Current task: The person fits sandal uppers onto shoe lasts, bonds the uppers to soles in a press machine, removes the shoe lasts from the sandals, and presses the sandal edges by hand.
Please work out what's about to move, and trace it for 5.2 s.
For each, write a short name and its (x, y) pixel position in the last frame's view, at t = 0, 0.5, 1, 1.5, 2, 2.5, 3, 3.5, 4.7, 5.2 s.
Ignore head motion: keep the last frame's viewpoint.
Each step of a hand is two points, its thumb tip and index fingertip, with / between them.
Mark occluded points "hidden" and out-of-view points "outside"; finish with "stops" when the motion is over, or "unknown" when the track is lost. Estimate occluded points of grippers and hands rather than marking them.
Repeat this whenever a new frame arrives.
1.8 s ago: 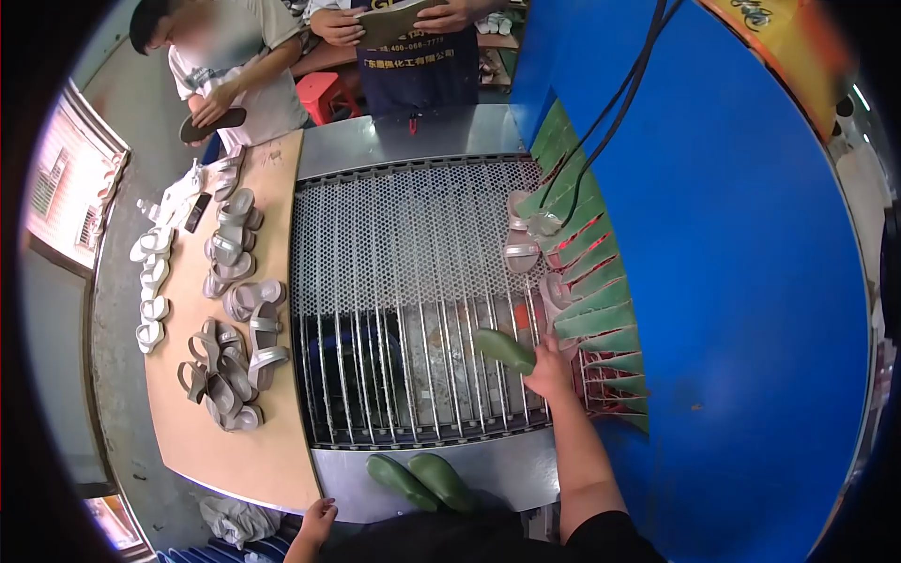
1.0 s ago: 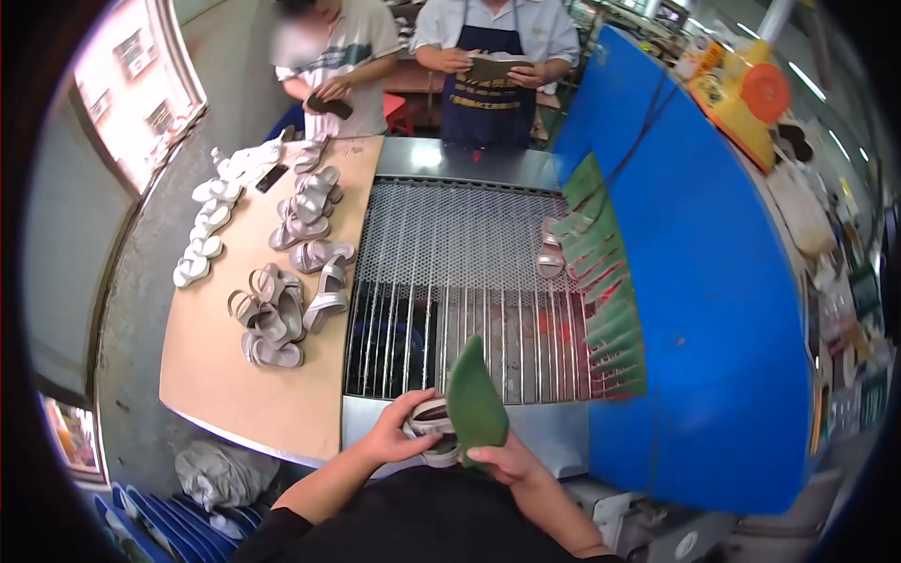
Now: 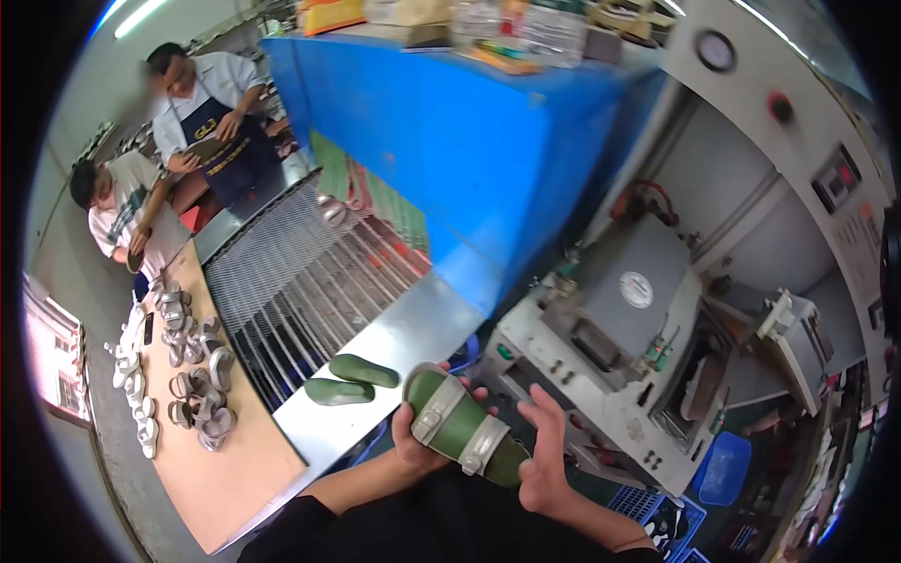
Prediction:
green shoe last: (467, 429) (661, 459) (649, 536) (707, 401) hidden hidden hidden hidden hidden hidden
green shoe last: hidden hidden hidden (604, 431) (474, 446) (390, 406) (325, 367) (390, 327) (309, 323) (405, 323)
silver two-strap sandal: (458, 425) (636, 455) (664, 528) (726, 384) (704, 389) hidden hidden hidden hidden hidden
silver two-strap sandal: (700, 387) (700, 387) (705, 379) (599, 420) (451, 444) (413, 368) (218, 340) (193, 377) (192, 357) (192, 357)
silver two-strap sandal: hidden hidden hidden hidden hidden hidden hidden hidden (284, 338) (244, 411)
left hand: (403, 405)/(446, 365) (711, 408)/(697, 373) (705, 407)/(703, 363) (622, 455)/(610, 405) (472, 481)/(449, 421) (337, 434)/(313, 351) (197, 393)/(182, 340) (186, 390)/(196, 373) (305, 364)/(278, 342) (237, 418)/(228, 414)
right hand: (497, 461)/(513, 406) (674, 458)/(639, 459) (672, 526)/(660, 511) (712, 395)/(732, 384) (616, 469)/(605, 485) (435, 415)/(421, 400) (331, 399)/(321, 371) (399, 345)/(412, 331) (320, 329)/(317, 320) (419, 345)/(430, 322)

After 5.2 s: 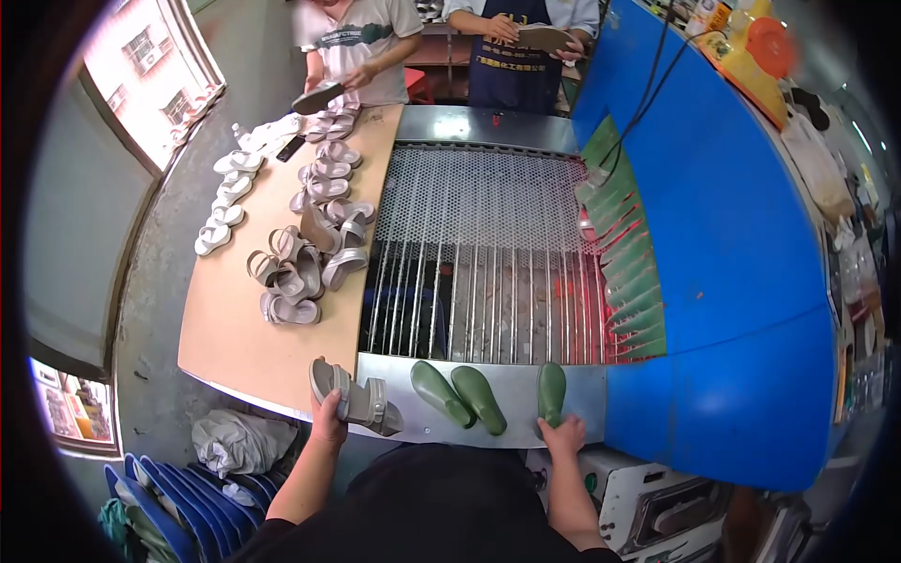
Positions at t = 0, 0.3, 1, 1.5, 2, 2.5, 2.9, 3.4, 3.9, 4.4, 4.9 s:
green shoe last: (441, 393) (434, 389) (453, 429) (484, 465) outside outside (671, 526) hidden hidden hidden hidden
green shoe last: hidden hidden hidden hidden hidden hidden (569, 517) (417, 470) (395, 440) (374, 408) (408, 407)
silver two-strap sandal: (355, 398) (353, 413) (316, 410) (478, 470) outside outside (708, 531) (689, 528) hidden hidden hidden
silver two-strap sandal: hidden (684, 515) (684, 515) (684, 515) (684, 515) (692, 515) (592, 500) (405, 463) (393, 450) (227, 327) (316, 371)
left hand: (339, 394)/(325, 361) (328, 410)/(322, 367) (272, 387)/(294, 366) (442, 404)/(494, 408) (687, 547)/(681, 538) (665, 528)/(690, 500) (565, 516)/(571, 493) (389, 503)/(390, 467) (328, 497)/(321, 442) (256, 405)/(276, 364) (270, 406)/(310, 383)
right hand: (546, 426)/(571, 415) (443, 424)/(460, 406) (467, 453)/(477, 437) (490, 521)/(534, 486) outside outside (685, 530)/(699, 532) (596, 501)/(598, 499) (394, 507)/(406, 447) (392, 445)/(398, 416) (415, 392)/(417, 379)

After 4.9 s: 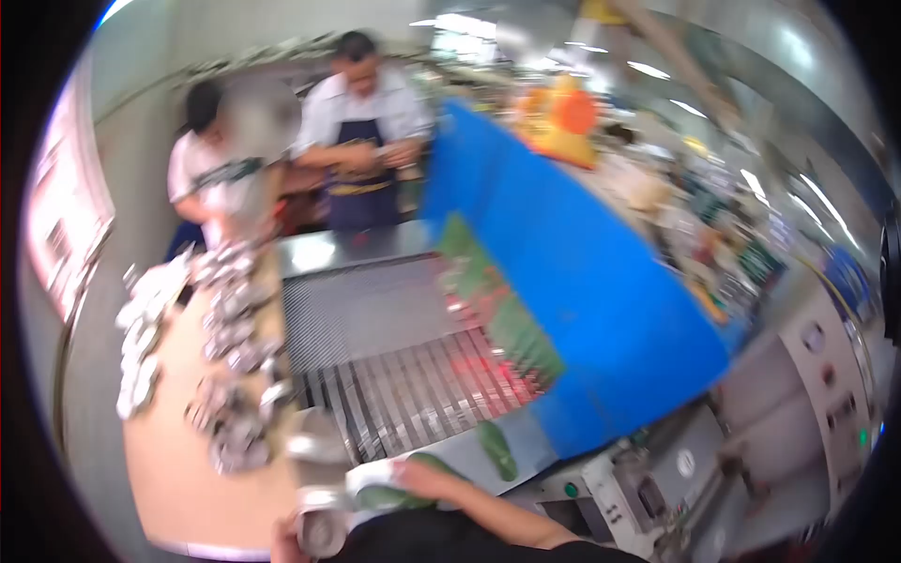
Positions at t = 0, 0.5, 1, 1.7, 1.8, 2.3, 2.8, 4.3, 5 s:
silver two-strap sandal: (320, 479) (367, 532) (364, 548) (375, 549) (374, 547) (369, 552) (373, 562) (443, 494) (376, 543)
left hand: (294, 523)/(315, 494) (336, 558)/(347, 517) outside/(338, 534) outside/(334, 537) outside/(336, 537) outside/(344, 537) outside/(339, 548) (393, 557)/(359, 498) (363, 560)/(346, 530)
right hand: (391, 481)/(386, 472) (410, 516)/(402, 477) (405, 543)/(404, 520) (433, 549)/(427, 503) (428, 551)/(424, 509) (402, 547)/(386, 520) (404, 544)/(386, 537) (440, 496)/(406, 481) outside/(384, 522)

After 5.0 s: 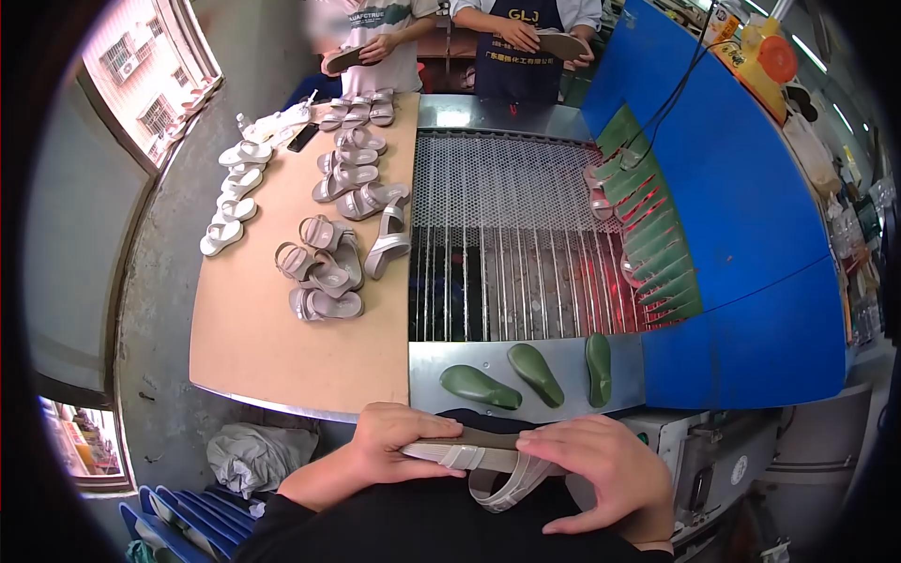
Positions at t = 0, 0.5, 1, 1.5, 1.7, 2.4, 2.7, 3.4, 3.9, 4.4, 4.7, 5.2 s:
silver two-strap sandal: (490, 459) (474, 463) (476, 465) (482, 457) (477, 452) (473, 458) (469, 459) (479, 463) (476, 467) (474, 449) (460, 374) (354, 242)
left hand: (458, 474)/(455, 432) (460, 477)/(456, 440) (472, 482)/(456, 445) (469, 469)/(444, 442) (466, 466)/(442, 436) (440, 458)/(429, 422) (440, 460)/(428, 429) (437, 464)/(426, 434) (419, 474)/(421, 438) (409, 436)/(419, 418) (397, 372)/(417, 377) (296, 264)/(315, 255)
right hand: (530, 509)/(523, 438) (489, 472)/(490, 443) (496, 478)/(491, 446) (488, 465)/(488, 432) (490, 464)/(484, 433) (534, 465)/(518, 416) (514, 458)/(500, 434) (536, 477)/(538, 439) (537, 468)/(548, 418) (529, 457)/(539, 418) (540, 409)/(555, 377) (539, 423)/(548, 413)

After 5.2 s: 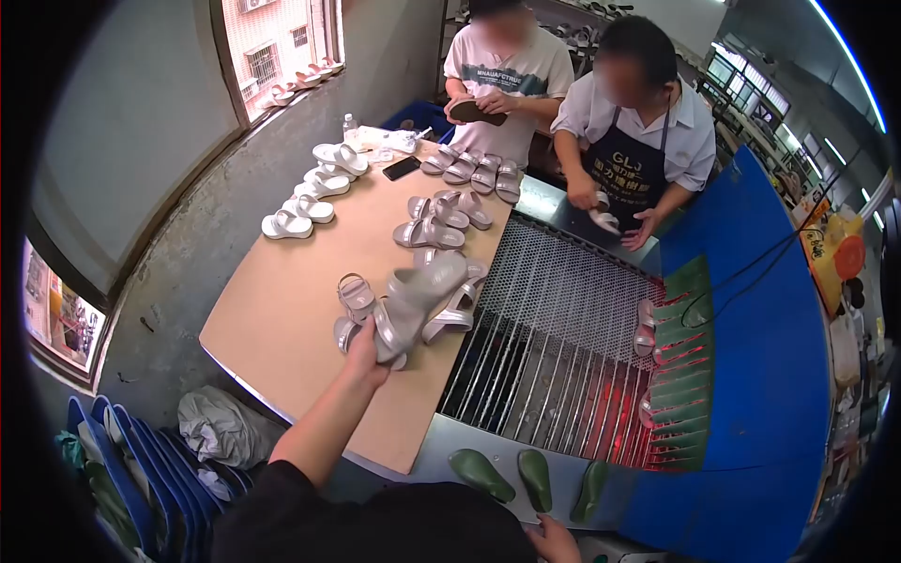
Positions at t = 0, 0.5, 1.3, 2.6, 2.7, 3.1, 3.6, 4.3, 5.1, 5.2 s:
silver two-strap sandal: (418, 298) (383, 193) stops
silver two-strap sandal: (450, 315) (450, 315) (504, 406) (506, 546) (503, 550) (495, 553) (494, 558) (507, 514) (493, 541) (496, 545)
left hand: (370, 314)/(390, 311) (450, 355)/(437, 341) (517, 444)/(516, 427) (480, 536)/(465, 515) (480, 540)/(465, 519) (482, 547)/(462, 526) (484, 553)/(463, 527) (476, 491)/(471, 471) (481, 557)/(488, 516) (482, 560)/(486, 521)
right hand: (529, 526)/(538, 519) (524, 524)/(539, 512) (531, 475)/(549, 440) (533, 556)/(554, 532) (527, 559)/(541, 537) (524, 560)/(528, 538) outside/(511, 535) outside/(556, 502) (528, 562)/(537, 530) outside/(542, 521)

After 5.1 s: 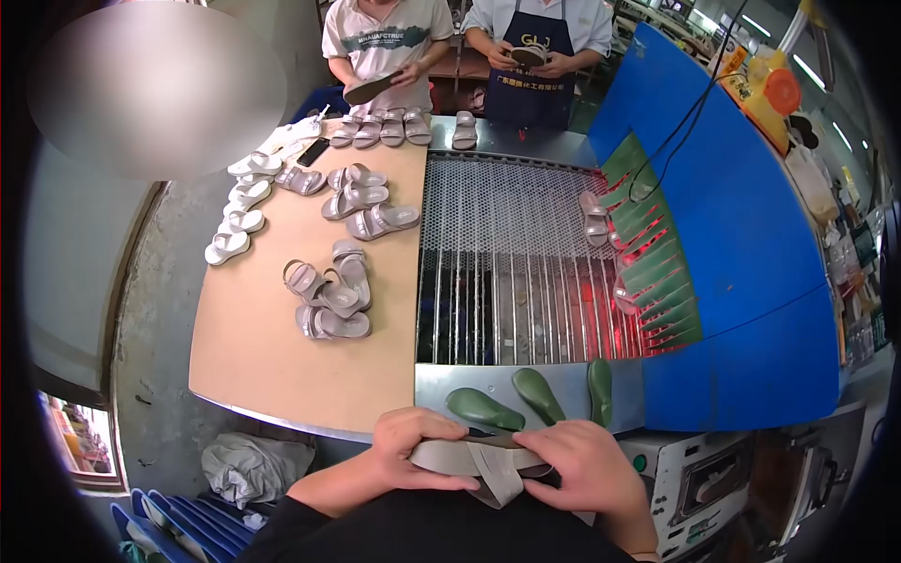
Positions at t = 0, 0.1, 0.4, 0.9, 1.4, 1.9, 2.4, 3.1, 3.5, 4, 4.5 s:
silver two-strap sandal: (481, 462) (479, 466) (459, 462) (461, 475) (474, 467) (459, 465) (463, 465) (469, 435) (417, 384) (332, 218) (331, 238)
left hand: (475, 484)/(460, 432) (476, 487)/(458, 438) (489, 486)/(468, 439) (489, 489)/(470, 453) (476, 488)/(442, 418) (469, 468)/(444, 428) (443, 469)/(415, 425) (424, 402)/(410, 388) (356, 373)/(382, 376) (320, 248)/(334, 255) (376, 282)/(357, 267)
right hand: (531, 478)/(523, 437) (515, 485)/(518, 423) (477, 481)/(482, 435) (485, 487)/(490, 443) (519, 474)/(506, 435) (509, 459)/(500, 448) (537, 468)/(544, 419) (516, 469)/(548, 418) unknown

